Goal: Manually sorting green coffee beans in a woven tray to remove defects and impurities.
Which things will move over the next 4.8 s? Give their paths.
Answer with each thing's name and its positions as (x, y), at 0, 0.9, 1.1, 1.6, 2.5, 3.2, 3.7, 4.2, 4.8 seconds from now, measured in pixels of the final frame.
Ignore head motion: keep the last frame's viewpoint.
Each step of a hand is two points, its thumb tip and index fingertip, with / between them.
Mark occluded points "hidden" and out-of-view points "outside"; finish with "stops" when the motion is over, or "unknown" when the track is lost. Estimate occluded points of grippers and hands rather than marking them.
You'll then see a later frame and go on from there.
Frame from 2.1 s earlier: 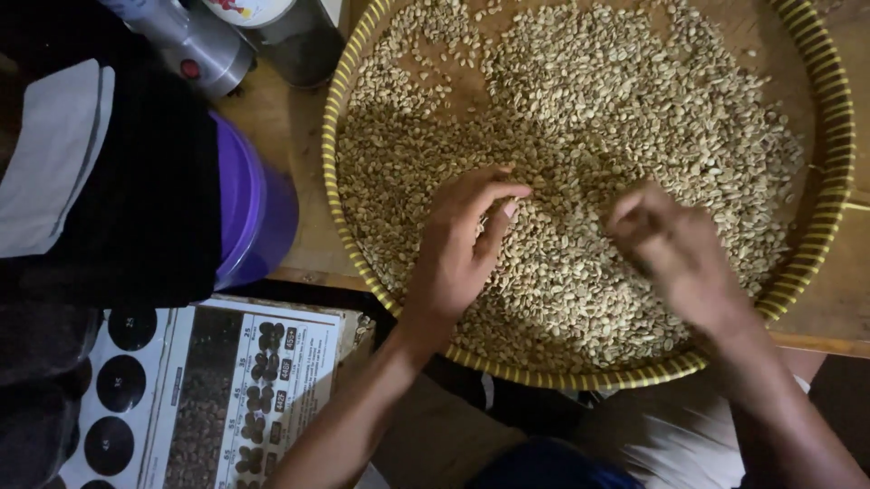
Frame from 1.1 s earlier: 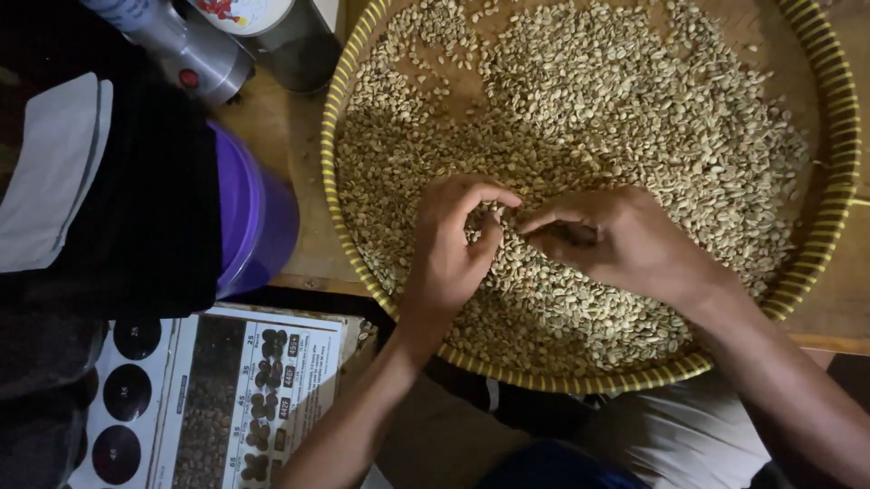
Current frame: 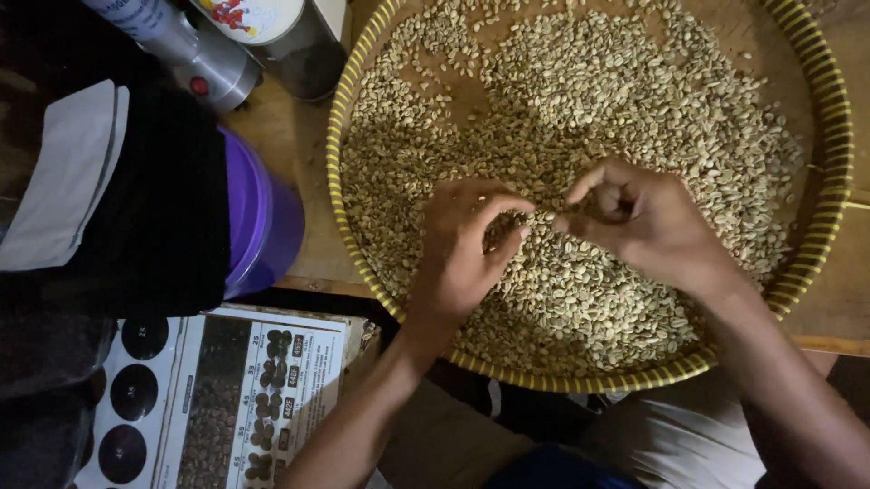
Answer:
left hand: (528, 231)/(526, 210) (511, 210)/(522, 194) (506, 210)/(511, 191) (506, 215)/(516, 191) (520, 219)/(516, 191) (547, 231)/(531, 190) (537, 229)/(538, 192) (532, 231)/(527, 187) (528, 225)/(518, 188)
right hand: (565, 222)/(571, 214) (603, 192)/(579, 162) (587, 208)/(580, 179) (580, 241)/(558, 231) (560, 240)/(546, 228) (620, 197)/(608, 214) (582, 260)/(578, 240) (576, 267)/(567, 261) (567, 254)/(557, 251)

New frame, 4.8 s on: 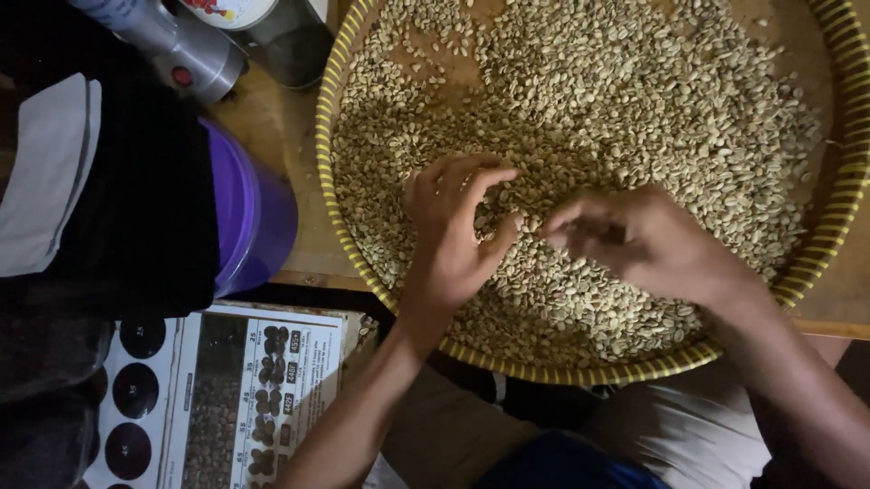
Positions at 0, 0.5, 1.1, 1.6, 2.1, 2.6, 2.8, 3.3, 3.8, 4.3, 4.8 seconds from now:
left hand: (524, 215)/(513, 176) (527, 208)/(518, 175) (511, 220)/(519, 172) (541, 228)/(528, 177) (530, 254)/(526, 240) (537, 246)/(527, 241) (544, 231)/(536, 226) (553, 223)/(561, 211) (521, 226)/(554, 233) (522, 222)/(544, 209) (520, 218)/(536, 200)
right hand: (565, 244)/(555, 241) (589, 228)/(617, 240) (545, 273)/(531, 255) (618, 191)/(598, 216) (597, 199)/(600, 215) (594, 196)/(589, 212) (584, 224)/(577, 230) (578, 234)/(568, 234) (666, 142)/(681, 205) (622, 178)/(608, 164) (569, 234)/(562, 201)

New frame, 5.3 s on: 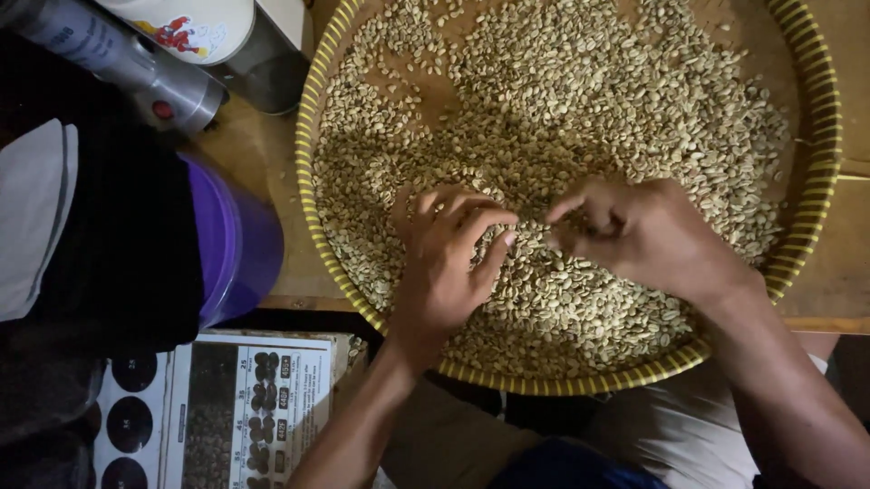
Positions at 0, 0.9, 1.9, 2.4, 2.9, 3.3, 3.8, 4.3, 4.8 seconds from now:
left hand: (514, 234)/(510, 223) (512, 271)/(502, 263) (537, 257)/(529, 236) (517, 244)/(521, 234) (500, 228)/(505, 218) (524, 253)/(519, 234) (528, 254)/(518, 233) (548, 272)/(538, 240) (509, 234)/(514, 216)
right hand: (560, 228)/(551, 214) (577, 223)/(562, 214) (628, 187)/(618, 220) (598, 221)/(593, 211) (596, 203)/(581, 196) (588, 259)/(573, 244) (584, 259)/(571, 248) (599, 238)/(589, 243) (619, 195)/(647, 234)

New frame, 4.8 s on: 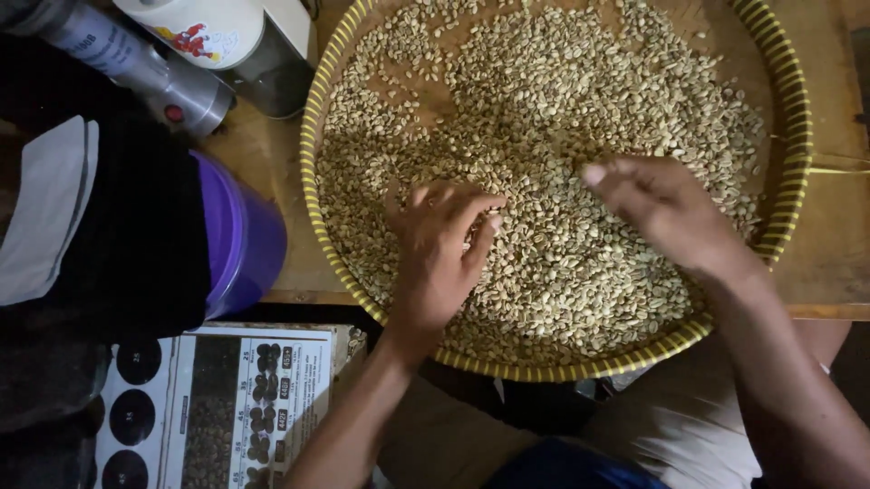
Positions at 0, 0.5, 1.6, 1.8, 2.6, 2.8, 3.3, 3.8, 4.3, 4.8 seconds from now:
pile of green coffee beans: (541, 175) (540, 171) (541, 173) (540, 174) (525, 180) (523, 182) (519, 180) (527, 178) stops
left hand: (500, 221)/(503, 203) (507, 229)/(504, 213) (442, 198)/(453, 169) (438, 197)/(447, 171) (409, 188)/(433, 169) (415, 187)/(428, 168) (443, 206)/(431, 176) (426, 192)/(426, 166) (477, 211)/(445, 149) (422, 186)/(419, 159)
right hand: (601, 181)/(629, 217) (584, 248)/(553, 238) (543, 231)/(522, 217) (532, 226)/(513, 215) (471, 228)/(455, 216) (499, 201)/(485, 188) (492, 242)/(491, 215) (549, 164)/(541, 158) (553, 173)/(538, 160) (516, 204)/(504, 192)

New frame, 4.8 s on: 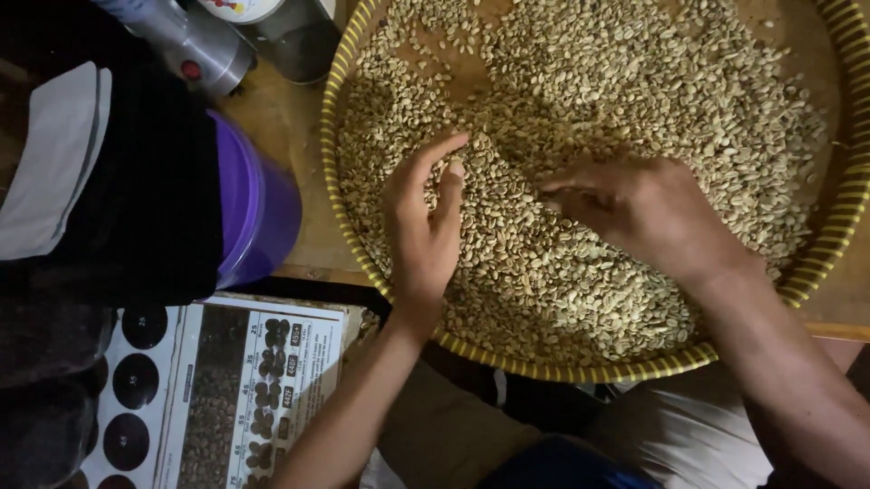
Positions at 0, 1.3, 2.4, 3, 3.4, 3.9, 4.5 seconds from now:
left hand: (461, 167)/(461, 138) (464, 175)/(462, 158) (503, 213)/(515, 192) (509, 216)/(519, 194) (509, 217)/(518, 196) (511, 216)/(517, 196) (531, 236)/(533, 225)
right hand: (557, 194)/(545, 180) (586, 205)/(585, 219) (581, 231)/(564, 218) (580, 226)/(568, 219) (598, 250)/(570, 228) (596, 233)/(569, 222) (592, 244)/(566, 236)

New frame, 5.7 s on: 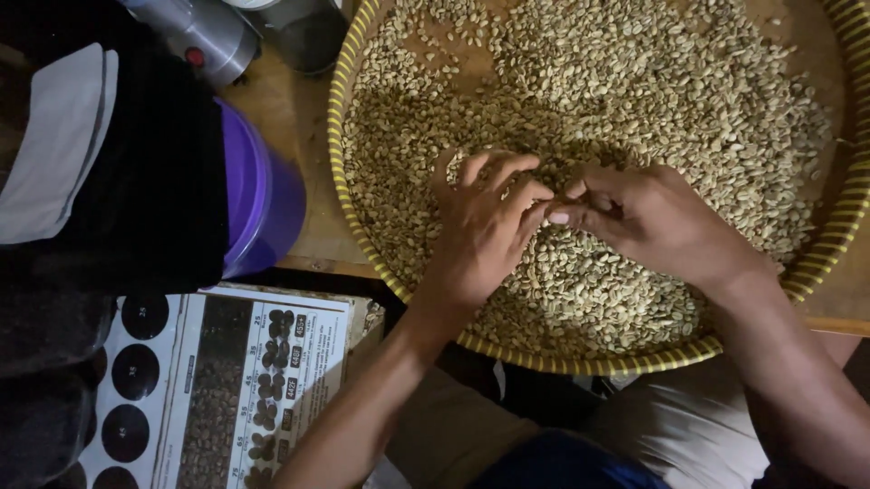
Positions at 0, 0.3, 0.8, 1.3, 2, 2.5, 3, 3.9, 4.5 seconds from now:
pile of green coffee beans: (587, 158) (584, 157) (581, 157) (580, 159) (572, 167) (576, 160) stops
left hand: (552, 213)/(543, 198) (523, 174)/(525, 160) (485, 158)/(478, 146) (462, 157)/(478, 144) (483, 188)/(496, 171) (485, 195)/(500, 186) (494, 197)/(508, 183) (485, 194)/(501, 179) (543, 281)/(519, 216)
right hand: (577, 216)/(571, 209) (604, 191)/(602, 215) (597, 142)/(563, 161) (531, 158)/(535, 155) (550, 177)/(534, 169) (556, 210)/(535, 200) (569, 179)/(552, 188) (546, 179)/(536, 174) (548, 235)/(547, 205)

